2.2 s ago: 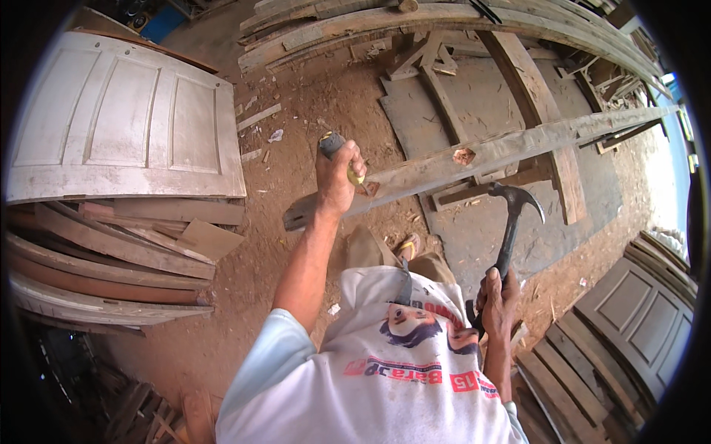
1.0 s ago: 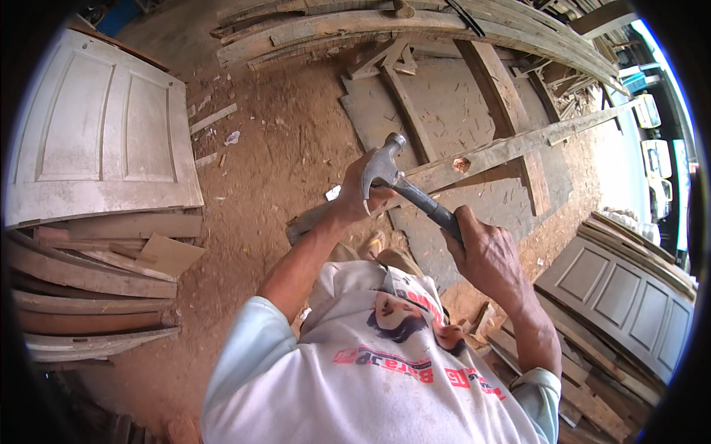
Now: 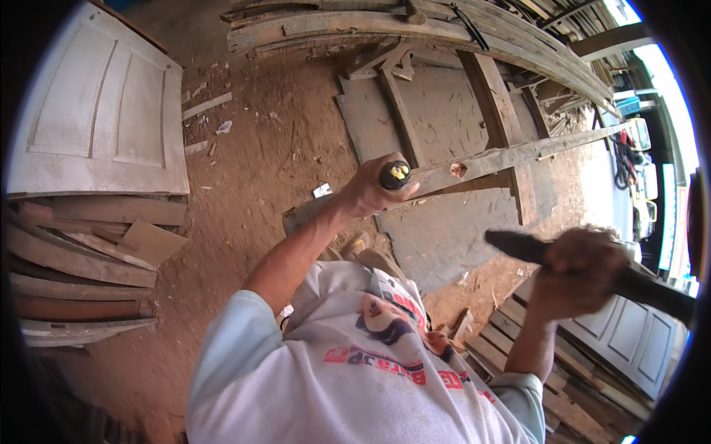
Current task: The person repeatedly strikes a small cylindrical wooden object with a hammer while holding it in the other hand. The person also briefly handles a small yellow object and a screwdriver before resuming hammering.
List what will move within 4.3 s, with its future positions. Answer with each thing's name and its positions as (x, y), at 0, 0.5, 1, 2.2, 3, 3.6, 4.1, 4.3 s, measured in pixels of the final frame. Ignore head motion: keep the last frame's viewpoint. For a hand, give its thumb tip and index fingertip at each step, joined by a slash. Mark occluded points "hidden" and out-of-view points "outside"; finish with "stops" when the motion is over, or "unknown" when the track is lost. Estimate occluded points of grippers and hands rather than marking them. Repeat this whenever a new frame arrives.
claw hammer with black handle: (633, 285) (492, 216) (607, 225) (676, 291) (447, 228) (459, 158) stops
chisel with black and yellow handle: (394, 176) (391, 177) (378, 176) (395, 187) (381, 188) (368, 189) (413, 175) (355, 178)
left hand: (413, 189)/(404, 180) (412, 198)/(400, 186) (404, 188)/(394, 184) (415, 197)/(402, 193) (417, 207)/(411, 195) (393, 189)/(384, 188) (424, 182)/(414, 180) (372, 169)/(358, 162)
right hand: (565, 240)/(565, 236) (470, 240)/(480, 243) (548, 243)/(548, 235) (652, 261)/(637, 253) (462, 259)/(474, 255) (447, 170)/(460, 161) (440, 171)/(452, 161) (444, 171)/(453, 161)

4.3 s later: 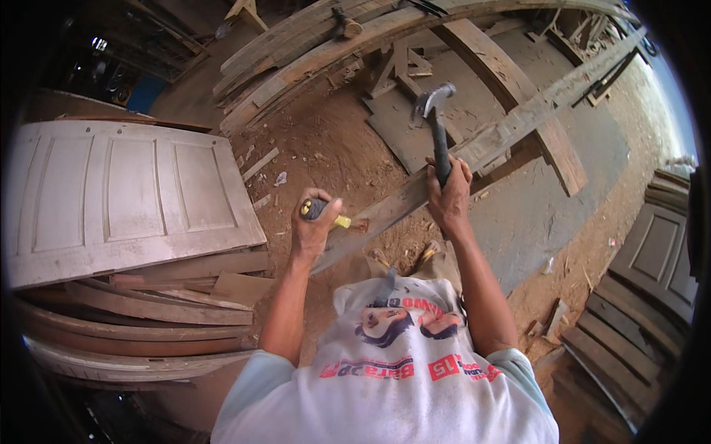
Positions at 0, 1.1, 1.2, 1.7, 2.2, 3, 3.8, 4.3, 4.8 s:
claw hammer with black handle: (441, 155) (438, 150) (437, 151) (454, 161) (440, 152) (448, 158) (450, 160) (448, 158) (452, 166)
chisel with black and yellow handle: (328, 215) (320, 234) (316, 232) (325, 231) (328, 220) (329, 214) (329, 219) (335, 213) (367, 245)
left hand: (339, 203)/(328, 200) (341, 230)/(330, 221) (340, 225)/(331, 216) (338, 218)/(331, 215) (343, 206)/(335, 206) (349, 199)/(339, 203) (327, 198)/(332, 203) (354, 202)/(347, 202) (394, 237)/(379, 231)
right hand: (433, 171)/(440, 156) (432, 172)/(442, 155) (432, 172)/(442, 155) (440, 170)/(444, 158) (433, 173)/(443, 157) (437, 174)/(445, 157) (439, 174)/(445, 160) (437, 174)/(444, 158) (439, 182)/(447, 173)

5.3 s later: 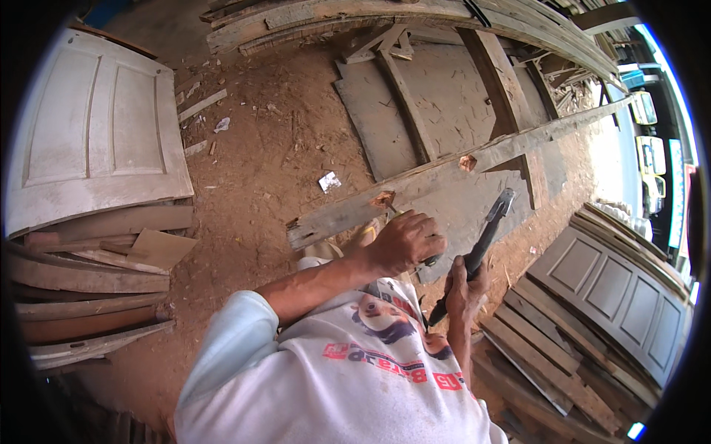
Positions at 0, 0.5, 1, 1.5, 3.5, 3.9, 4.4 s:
claw hammer with black handle: (478, 253) (467, 263) (468, 271) (435, 290) (575, 399) (547, 319) (507, 287)
chisel with black and yellow handle: (414, 239) (414, 236) (421, 234) (415, 223) (426, 218) (423, 208) (423, 202)
left hand: (431, 249)/(437, 244) (432, 251)/(438, 240) (433, 242)/(436, 229) (441, 230)/(430, 220) (442, 215)/(434, 209) (439, 206)/(426, 201) (440, 201)/(428, 193)
right hand: (458, 258)/(461, 263) (447, 267)/(450, 271) (450, 275)/(454, 278) (426, 296)/(437, 300) (581, 423)/(587, 383) (517, 338)/(507, 324) (492, 308)/(488, 308)

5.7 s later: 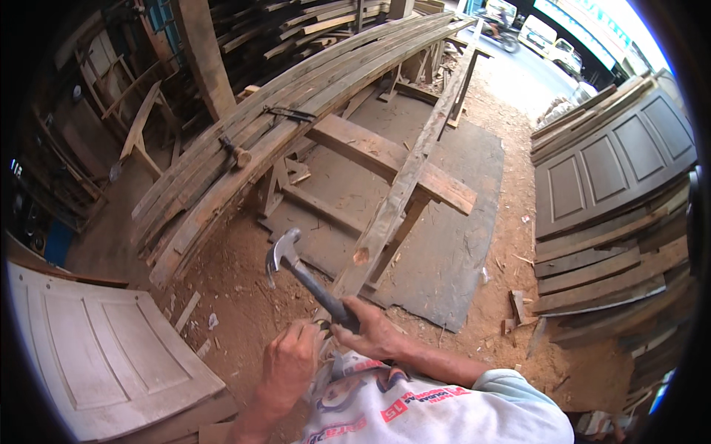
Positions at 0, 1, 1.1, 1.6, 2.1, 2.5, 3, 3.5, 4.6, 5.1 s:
claw hammer with black handle: (325, 300) (321, 295) (322, 297) (332, 300) (322, 290) (325, 296) (335, 300) (342, 310) (379, 253) (379, 262)
chisel with black and yellow handle: (321, 329) (330, 330) (329, 331) (329, 331) (331, 329) (336, 328) (333, 332) (329, 335) (324, 330) (321, 332)
left hand: (321, 337)/(316, 333) (313, 318)/(312, 318) (315, 320)/(314, 320) (317, 318)/(316, 320) (316, 314)/(312, 313) (323, 313)/(317, 311) (344, 333)/(333, 312) (328, 331)/(327, 318) (322, 326)/(325, 315) (320, 331)/(320, 319)
right hand: (335, 329)/(340, 311) (319, 317)/(334, 305) (317, 316)/(332, 309) (318, 319)/(331, 311) (326, 315)/(339, 302) (339, 316)/(342, 302) (337, 318)/(336, 311) (335, 317)/(340, 318) (371, 251)/(385, 247) (376, 256)/(384, 246)

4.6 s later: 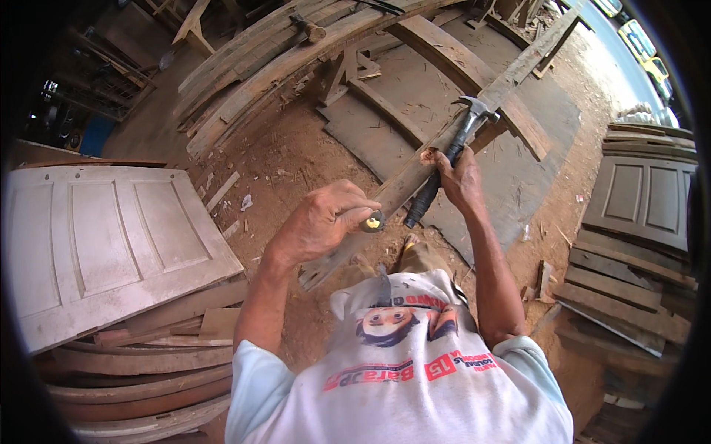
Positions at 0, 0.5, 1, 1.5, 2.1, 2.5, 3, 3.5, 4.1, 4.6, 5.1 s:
claw hammer with black handle: (448, 159) (443, 170) (521, 166) (530, 140) (536, 143) stops
left hand: (371, 217)/(377, 205) (366, 222)/(370, 208) (363, 224)/(361, 211) (359, 227)/(353, 217) (360, 223)/(355, 218) (371, 227)/(365, 218) (381, 252)/(377, 237) (377, 256)/(371, 249) (377, 254)/(373, 246) (376, 241)/(366, 234) (369, 209)/(361, 202)
right hand: (438, 155)/(453, 156) (443, 162)/(451, 156) (517, 166)/(522, 158) (536, 149)/(538, 136) (387, 224)/(383, 209) (391, 231)/(385, 215) (402, 253)/(394, 237) (392, 229)/(386, 214) (408, 234)/(396, 219) (394, 210)/(387, 201) (388, 213)/(384, 199)

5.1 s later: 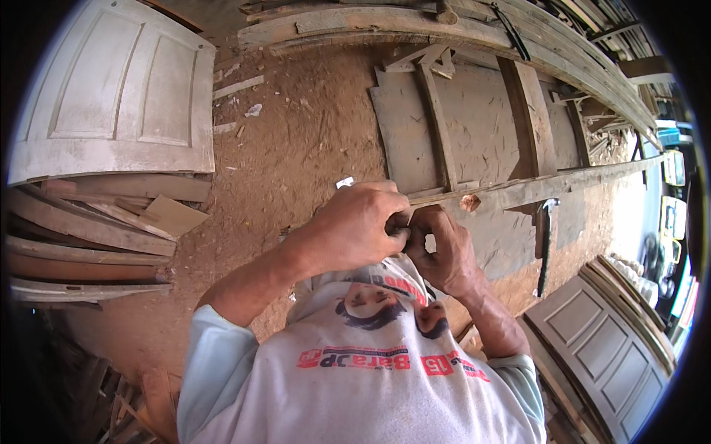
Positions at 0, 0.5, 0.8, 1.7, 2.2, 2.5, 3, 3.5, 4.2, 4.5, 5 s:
chisel with black and yellow handle: (401, 231) (397, 241) (396, 241) (400, 241) (402, 242) (404, 239) (401, 242) (402, 242) (398, 244) stops
left hand: (401, 228)/(397, 216) (392, 227)/(389, 220) (393, 230)/(387, 226) (391, 237)/(400, 226) (398, 234)/(398, 227) (401, 229)/(395, 223) (400, 229)/(394, 222) (397, 226)/(391, 227) (395, 228)/(397, 228) stops
right hand: (411, 238)/(418, 226) (413, 232)/(421, 227) (408, 242)/(408, 235) (407, 235)/(414, 226) (413, 239)/(420, 230) (408, 245)/(422, 235) (413, 240)/(423, 234) (414, 236)/(414, 233) (419, 237)/(422, 235) (402, 247)/(404, 258) (407, 251)/(403, 263)

